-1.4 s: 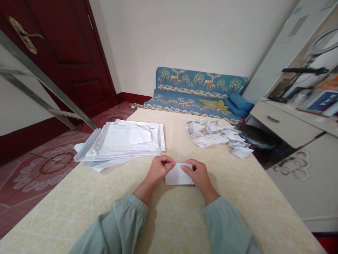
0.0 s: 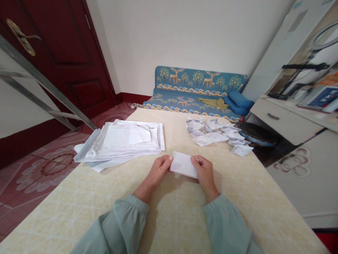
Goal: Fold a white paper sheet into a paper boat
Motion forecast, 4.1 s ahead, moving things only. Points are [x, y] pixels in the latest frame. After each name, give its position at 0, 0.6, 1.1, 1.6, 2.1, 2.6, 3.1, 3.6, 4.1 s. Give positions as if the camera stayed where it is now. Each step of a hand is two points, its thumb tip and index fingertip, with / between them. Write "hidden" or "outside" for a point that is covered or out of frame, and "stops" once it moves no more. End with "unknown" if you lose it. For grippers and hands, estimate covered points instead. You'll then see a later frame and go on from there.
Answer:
folded white paper sheet: [184, 165] [180, 156] [186, 152] [173, 156] [182, 154] [184, 154] [184, 157] stops
left hand: [172, 158]/[173, 167] [173, 158]/[168, 170] [166, 154]/[168, 163] [180, 161]/[178, 169] [173, 156]/[172, 169] [177, 159]/[176, 171] [176, 159]/[173, 173] [170, 155]/[173, 168] [171, 157]/[173, 156]
right hand: [193, 158]/[191, 161] [185, 160]/[186, 164] [191, 157]/[192, 160] [181, 160]/[181, 164] [192, 156]/[192, 159] [192, 156]/[193, 164] stops

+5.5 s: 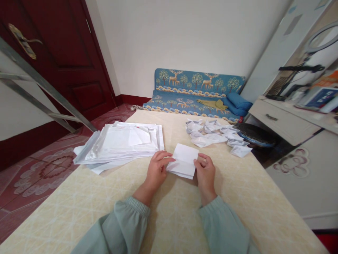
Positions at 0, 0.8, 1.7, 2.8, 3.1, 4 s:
folded white paper sheet: [183, 161] [176, 158] [183, 163] [179, 162] [175, 158] [181, 164]
left hand: [161, 167]/[175, 161] [162, 169]/[170, 170] [171, 173]/[182, 174] [171, 171]/[179, 169] [170, 166]/[174, 166] [162, 170]/[175, 166]
right hand: [195, 159]/[198, 155] [196, 166]/[190, 155] [195, 161]/[194, 154] [193, 172]/[185, 163] [188, 170]/[178, 165] [199, 172]/[192, 175]

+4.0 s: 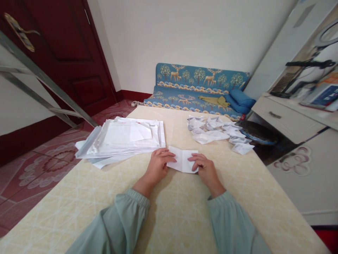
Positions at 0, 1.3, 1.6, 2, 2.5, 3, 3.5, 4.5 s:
folded white paper sheet: [182, 160] [178, 166] stops
left hand: [164, 165]/[177, 162] [181, 184]/[188, 181] [178, 184]/[187, 182] [176, 175]/[173, 180] [175, 173]/[169, 179] [173, 172]/[169, 178] [174, 177]/[170, 181] [172, 171]/[169, 175]
right hand: [200, 168]/[193, 171] [189, 172]/[191, 173] stops

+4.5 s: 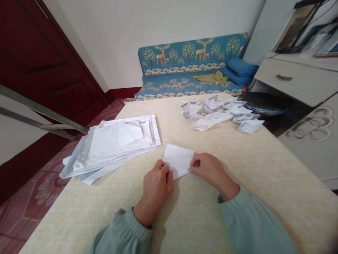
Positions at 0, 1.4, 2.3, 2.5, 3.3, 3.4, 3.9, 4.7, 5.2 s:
left hand: [170, 171]/[169, 176] [180, 182]/[187, 173] [170, 182]/[173, 176] [171, 182]/[173, 177] [181, 182]/[187, 172] [177, 182]/[186, 173] [168, 172]/[178, 172] [168, 168]/[176, 168] [167, 171]/[177, 168]
right hand: [193, 168]/[193, 169] [193, 169]/[192, 169] [192, 168]/[193, 169] [192, 168]/[192, 169] [192, 165]/[192, 167] [190, 163]/[193, 165] [175, 182]/[176, 177] [175, 176]/[171, 180] [185, 170]/[182, 175]

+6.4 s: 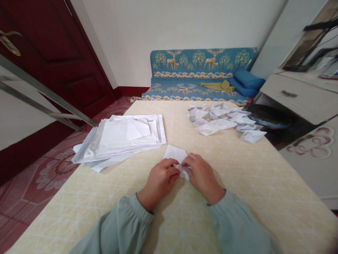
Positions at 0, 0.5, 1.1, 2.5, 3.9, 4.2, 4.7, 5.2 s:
folded white paper sheet: [177, 159] [178, 161] [177, 159] [182, 185] [183, 188] stops
left hand: [177, 174]/[181, 175] [178, 174]/[184, 173] [179, 175]/[183, 175] [177, 170]/[172, 167] [172, 177]/[178, 176] [174, 179]/[177, 180] [177, 184]/[177, 186] [176, 185]/[178, 187]
right hand: [186, 167]/[183, 167] [190, 163]/[185, 159] [186, 163]/[183, 161] [187, 177]/[188, 178] [186, 167]/[189, 177] stops

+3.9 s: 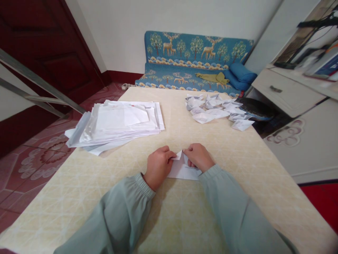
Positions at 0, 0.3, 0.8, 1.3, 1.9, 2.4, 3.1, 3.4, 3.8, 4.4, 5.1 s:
left hand: [172, 158]/[177, 158] [174, 160]/[176, 162] [176, 165]/[176, 166] [176, 166]/[176, 167] [180, 168]/[178, 168] [181, 170]/[181, 168] [183, 170]/[184, 169] [182, 167]/[186, 170] [182, 170]/[181, 173] [183, 170]/[180, 173] [181, 168]/[184, 170]

